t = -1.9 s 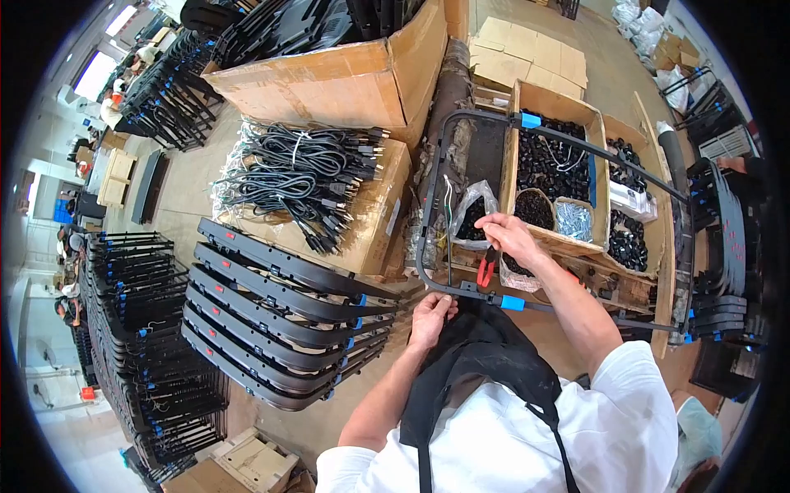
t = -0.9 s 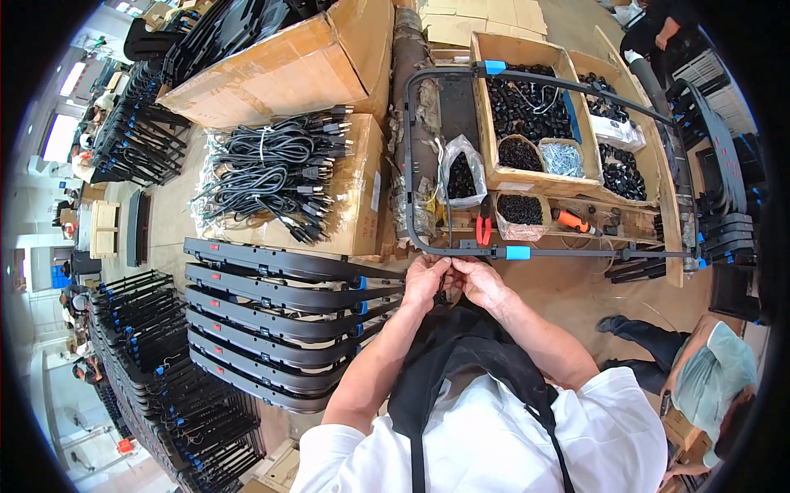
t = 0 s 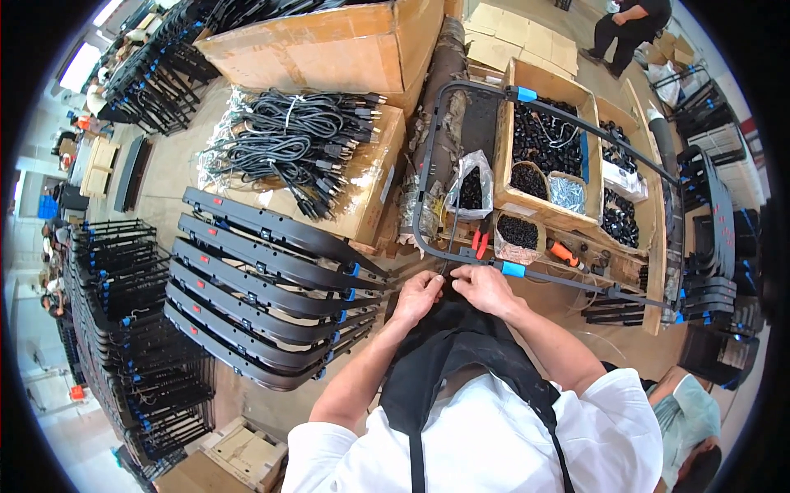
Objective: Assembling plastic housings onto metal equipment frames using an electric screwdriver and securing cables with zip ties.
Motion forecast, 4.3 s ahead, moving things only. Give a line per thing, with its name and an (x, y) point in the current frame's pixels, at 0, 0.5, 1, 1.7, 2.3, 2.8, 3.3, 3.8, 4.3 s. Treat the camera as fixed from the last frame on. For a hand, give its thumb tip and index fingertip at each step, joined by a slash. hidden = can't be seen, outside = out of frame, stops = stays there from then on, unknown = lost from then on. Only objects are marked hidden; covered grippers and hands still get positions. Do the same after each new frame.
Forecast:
red-handled pliers: (481, 239) (481, 239) (481, 239) (481, 239) (482, 240) (491, 254) (465, 304) (464, 303) (474, 308)
black power cable: (447, 261) (436, 275) (437, 271) (438, 277) (442, 270) (448, 267) (444, 265) (438, 266) (436, 261)
right hand: (461, 284)/(457, 275) (441, 273)/(438, 264) (448, 274)/(441, 268) (443, 280)/(442, 275) (464, 266)/(486, 243) (475, 260)/(482, 259) (461, 319)/(470, 294) (453, 325)/(463, 284) (455, 329)/(470, 280)

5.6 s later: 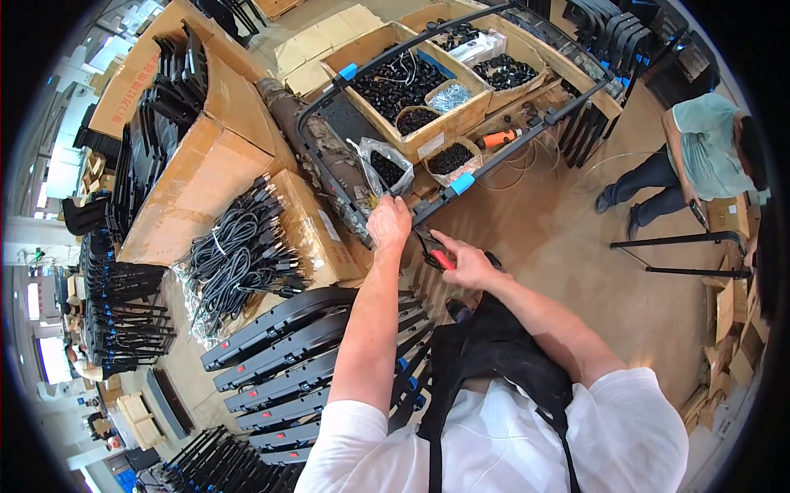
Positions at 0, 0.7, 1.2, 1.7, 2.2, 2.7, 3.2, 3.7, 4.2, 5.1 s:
red-handled pliers: (436, 254) (469, 242) (432, 215) (434, 198) stops
black vented plastic housing: hidden hidden hidden hidden (137, 145) (118, 142) (148, 67) (336, 141) (351, 167) (336, 161)
left hand: (398, 198)/(391, 206) (402, 196)/(396, 205) (394, 215)/(389, 225) (273, 185)/(265, 187) (158, 151)/(141, 183) (119, 165)/(124, 173) (174, 143)/(181, 128) (334, 259)/(348, 246) (348, 255)/(361, 245) (424, 156)/(424, 156)
right hand: (451, 274)/(436, 231) (475, 264)/(472, 259) (425, 233)/(428, 229) (466, 213)/(474, 216) (484, 211)/(478, 207) (506, 196)/(501, 197) (371, 54)/(344, 72) (353, 146)/(350, 148) (364, 175)/(364, 179) (470, 122)/(471, 132)

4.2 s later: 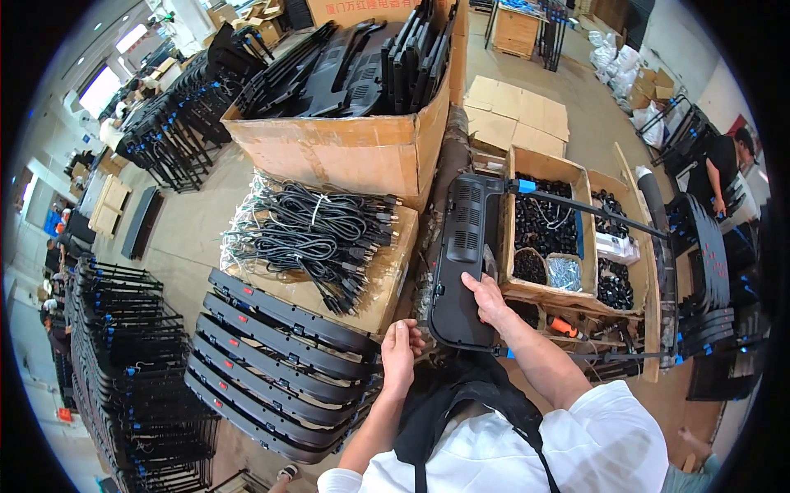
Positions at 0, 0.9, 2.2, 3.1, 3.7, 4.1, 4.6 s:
orange power screwdriver: (563, 327) (563, 327) (575, 326) (581, 357) (651, 372) (655, 326) (640, 302)
handful of small black screws: hidden hidden (500, 327) (502, 322) (504, 315) (517, 308) (508, 301)
left hand: (402, 323)/(416, 324) (515, 310)/(514, 308) (508, 317)/(505, 325) (511, 312)/(511, 319) (515, 305)/(515, 310) (529, 294)/(529, 302) (511, 284)/(515, 287)
right hand: (464, 274)/(460, 274) (564, 320)/(557, 324) (547, 324)/(540, 327) (560, 360)/(557, 355) (599, 382)/(611, 364) (600, 333)/(612, 306) (590, 306)/(599, 281)

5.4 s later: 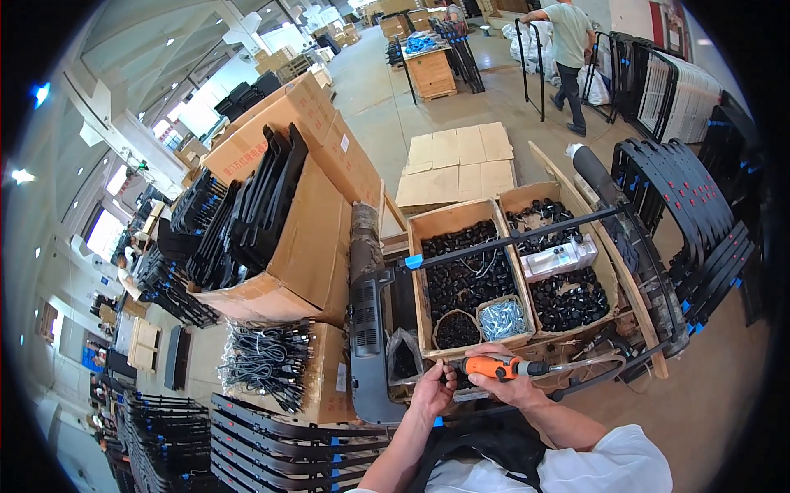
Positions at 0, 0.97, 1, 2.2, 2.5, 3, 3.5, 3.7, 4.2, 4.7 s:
orange power screwdriver: (494, 367) (487, 349) (483, 348) (352, 331) stops
left hand: (438, 360)/(444, 366) (401, 386)/(411, 387) (392, 385)/(402, 387) (369, 368)/(363, 361) (361, 370)/(356, 364) (372, 387)/(365, 392) stops
right hand: (473, 380)/(476, 354) (468, 358)/(471, 332) (465, 358)/(468, 331) (346, 346)/(342, 325) (345, 348)/(339, 326) (347, 347)/(341, 326) (344, 346)/(340, 328) (345, 348)/(340, 327) (346, 350)/(340, 330) (346, 349)/(340, 334)

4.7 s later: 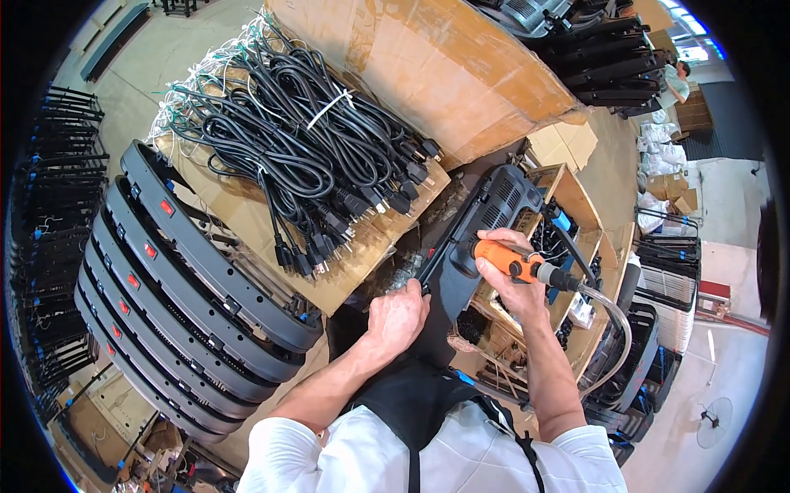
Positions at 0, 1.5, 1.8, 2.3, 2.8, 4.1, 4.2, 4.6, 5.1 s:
orange power screwdriver: (510, 261) (536, 330) (543, 373) (530, 397) (517, 406) (517, 407) (516, 406) (507, 404) (504, 410)
left hand: (428, 299)/(411, 298) (418, 325)/(430, 329) (459, 338)/(466, 344) (444, 365)/(455, 366) (441, 365)/(451, 363) (439, 363)/(444, 364) (437, 358)/(443, 366) (430, 346)/(442, 352) (435, 356)/(442, 362)
right hand: (480, 263)/(489, 236) (515, 336)/(534, 304) (525, 376)/(545, 350) (517, 404)/(532, 377) (506, 412)/(521, 387) (500, 410)/(517, 386) (499, 409)/(516, 384) (488, 407)/(506, 379) (482, 413)/(498, 387)

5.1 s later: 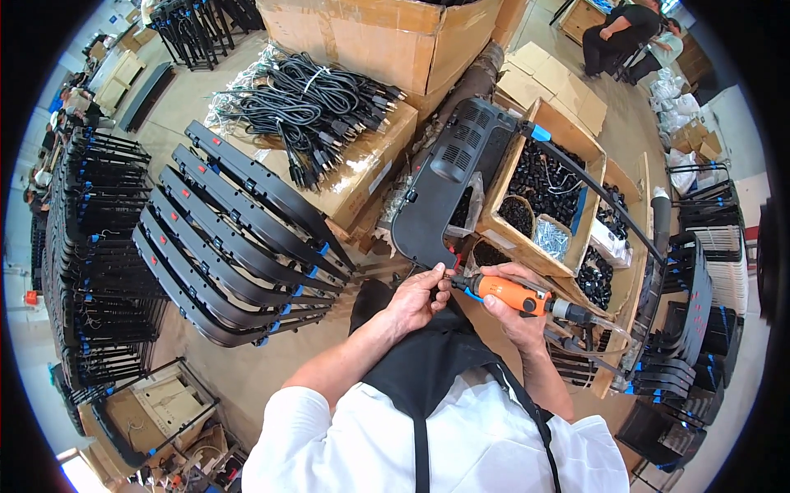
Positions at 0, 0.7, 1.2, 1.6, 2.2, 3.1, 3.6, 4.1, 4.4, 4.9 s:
orange power screwdriver: (513, 296) (511, 294) (480, 293) (478, 287) (476, 289) (447, 268) (467, 260) (479, 248) (475, 243) (470, 246)
handful of small black screws: (434, 293) (411, 293) (415, 294) (424, 300) (421, 291) hidden hidden (409, 267) (412, 257) (416, 258)
left hand: (439, 263)/(450, 272) (408, 267)/(421, 275) (414, 268)/(424, 273) (426, 273)/(433, 286) (420, 265)/(433, 271) (415, 270)/(429, 279) (418, 266)/(432, 266) (408, 239)/(423, 242) (408, 228)/(421, 235) (413, 232)/(427, 233)
right hand: (487, 300)/(499, 268) (483, 298)/(496, 269) (459, 298)/(463, 277) (460, 296)/(463, 271) (449, 297)/(456, 265) (426, 276)/(425, 257) (439, 268)/(442, 238) (453, 257)/(464, 220) (446, 251)/(455, 215) (442, 254)/(452, 220)

